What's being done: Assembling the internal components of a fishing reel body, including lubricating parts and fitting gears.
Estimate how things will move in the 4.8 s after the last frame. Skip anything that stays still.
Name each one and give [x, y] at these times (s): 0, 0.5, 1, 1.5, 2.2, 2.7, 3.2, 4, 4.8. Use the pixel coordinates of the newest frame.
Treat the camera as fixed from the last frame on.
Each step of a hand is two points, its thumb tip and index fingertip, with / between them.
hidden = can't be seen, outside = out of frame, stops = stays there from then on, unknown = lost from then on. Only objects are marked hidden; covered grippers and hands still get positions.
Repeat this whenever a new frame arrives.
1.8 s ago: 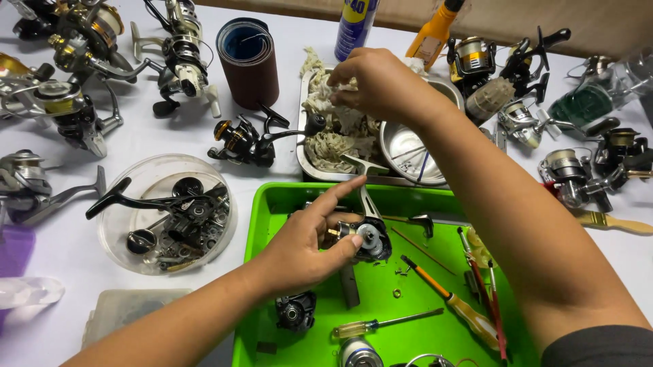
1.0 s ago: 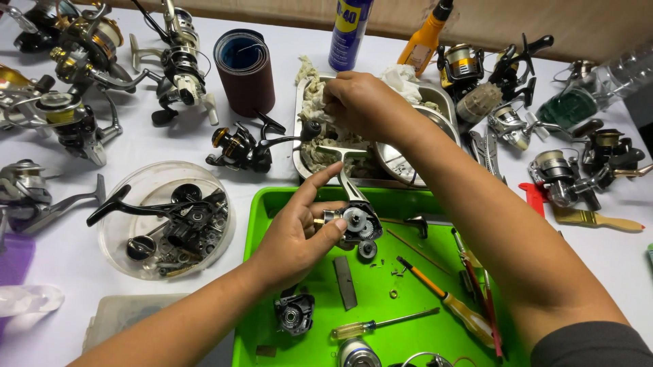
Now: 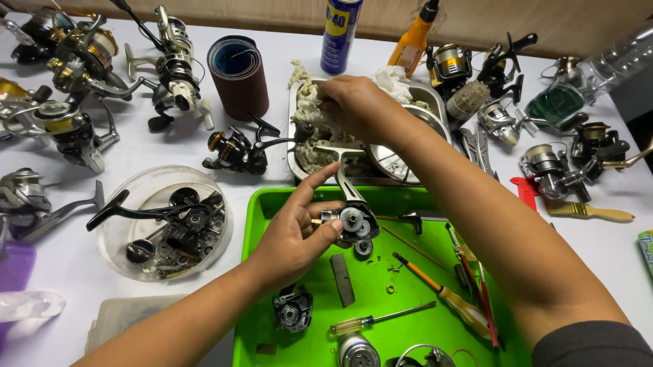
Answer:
open fishing reel body with gears: [353, 219] [352, 222] [352, 220] [350, 219] [349, 217] [353, 217] [363, 227] [382, 219] [385, 222]
crumpled whitish tissue: [320, 120] [326, 123] [336, 117] stops
stained yellowish tissue wad: [300, 77] [300, 77] [300, 77] [305, 82] [313, 88] [319, 95] stops
left hand: [341, 224]/[335, 166] [336, 227]/[334, 162] [341, 224]/[335, 166] [341, 224]/[331, 168] [339, 221]/[333, 165] [341, 225]/[325, 159] [349, 237]/[302, 154] [347, 217]/[349, 218] [352, 221]/[351, 225]
right hand: [324, 107]/[323, 103] [331, 116]/[334, 113] [326, 67]/[324, 60] [294, 74]/[283, 68] [316, 76]/[307, 70] [370, 70]/[368, 71] [350, 187]/[351, 203] [368, 178]/[372, 193] [367, 180]/[367, 194]

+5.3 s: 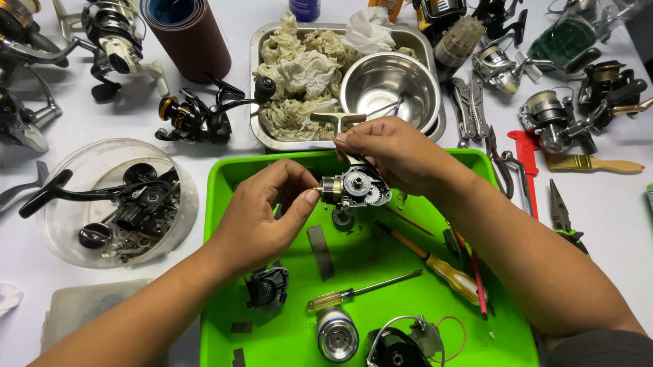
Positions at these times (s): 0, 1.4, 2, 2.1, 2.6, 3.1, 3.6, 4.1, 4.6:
left hand: [315, 190]/[315, 189] [322, 194]/[315, 196] [316, 186]/[314, 198] [315, 185]/[313, 195] [316, 191]/[315, 200] [311, 183]/[310, 204] [318, 194]/[316, 199] [315, 188]/[314, 208] [314, 190]/[314, 201]

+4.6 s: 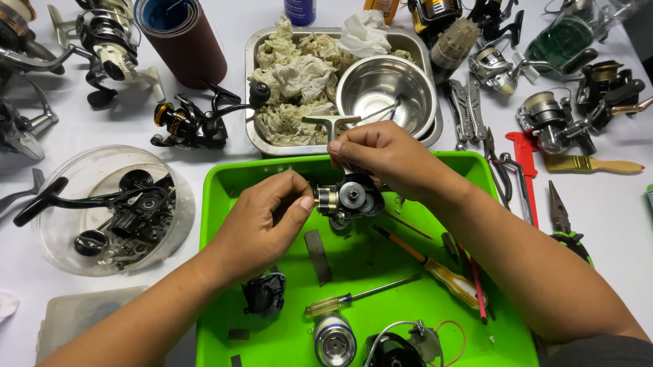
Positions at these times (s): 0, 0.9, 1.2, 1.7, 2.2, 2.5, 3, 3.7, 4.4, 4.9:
open fishing reel body with gears: [353, 196] [353, 195] [352, 195] [353, 193] [353, 195] [352, 195] [339, 195] [320, 207] [321, 217] [323, 220]
left hand: [309, 195]/[309, 206] [311, 192]/[309, 210] [306, 190]/[308, 209] [311, 197]/[313, 200] [312, 195]/[311, 205] [313, 197]/[311, 204] [315, 205]/[318, 200] [328, 232]/[304, 176] [334, 242]/[309, 181] [334, 247]/[312, 190]
right hand: [333, 146]/[331, 162] [334, 145]/[333, 161] [334, 145]/[333, 163] [333, 144]/[336, 162] [333, 145]/[335, 164] [332, 143]/[337, 165] [332, 140]/[343, 169] [328, 159]/[332, 179] [319, 173]/[317, 191] [326, 171]/[322, 181]

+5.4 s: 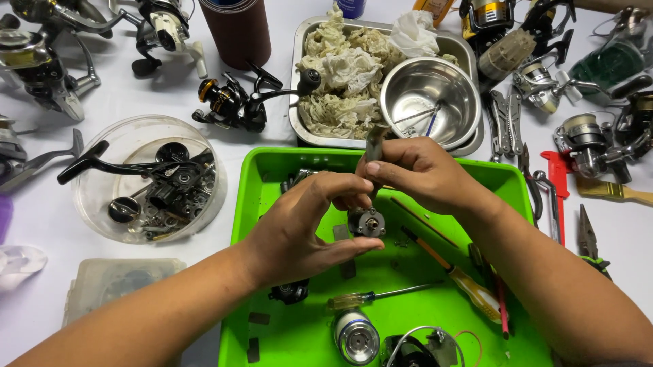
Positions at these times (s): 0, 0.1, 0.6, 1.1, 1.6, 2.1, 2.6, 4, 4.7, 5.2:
open fishing reel body with gears: [368, 216] [369, 216] [368, 215] [371, 186] [385, 191] [389, 191] [391, 190] [390, 192] [391, 192] [382, 199]
left hand: [378, 247]/[365, 191] [378, 248]/[363, 195] [377, 247]/[361, 195] [355, 193]/[362, 166] [340, 175]/[344, 183] [342, 179]/[343, 190] [342, 180]/[342, 197] [347, 179]/[345, 196] [349, 180]/[345, 195] [358, 197]/[367, 170]
right hand: [367, 168]/[361, 187] [365, 168]/[357, 188] [362, 169]/[359, 190] [379, 139]/[379, 161] [379, 130]/[382, 158] [378, 133]/[377, 158] [377, 134]/[375, 157] [376, 136]/[376, 159] [377, 135]/[376, 158] [371, 142]/[371, 162]

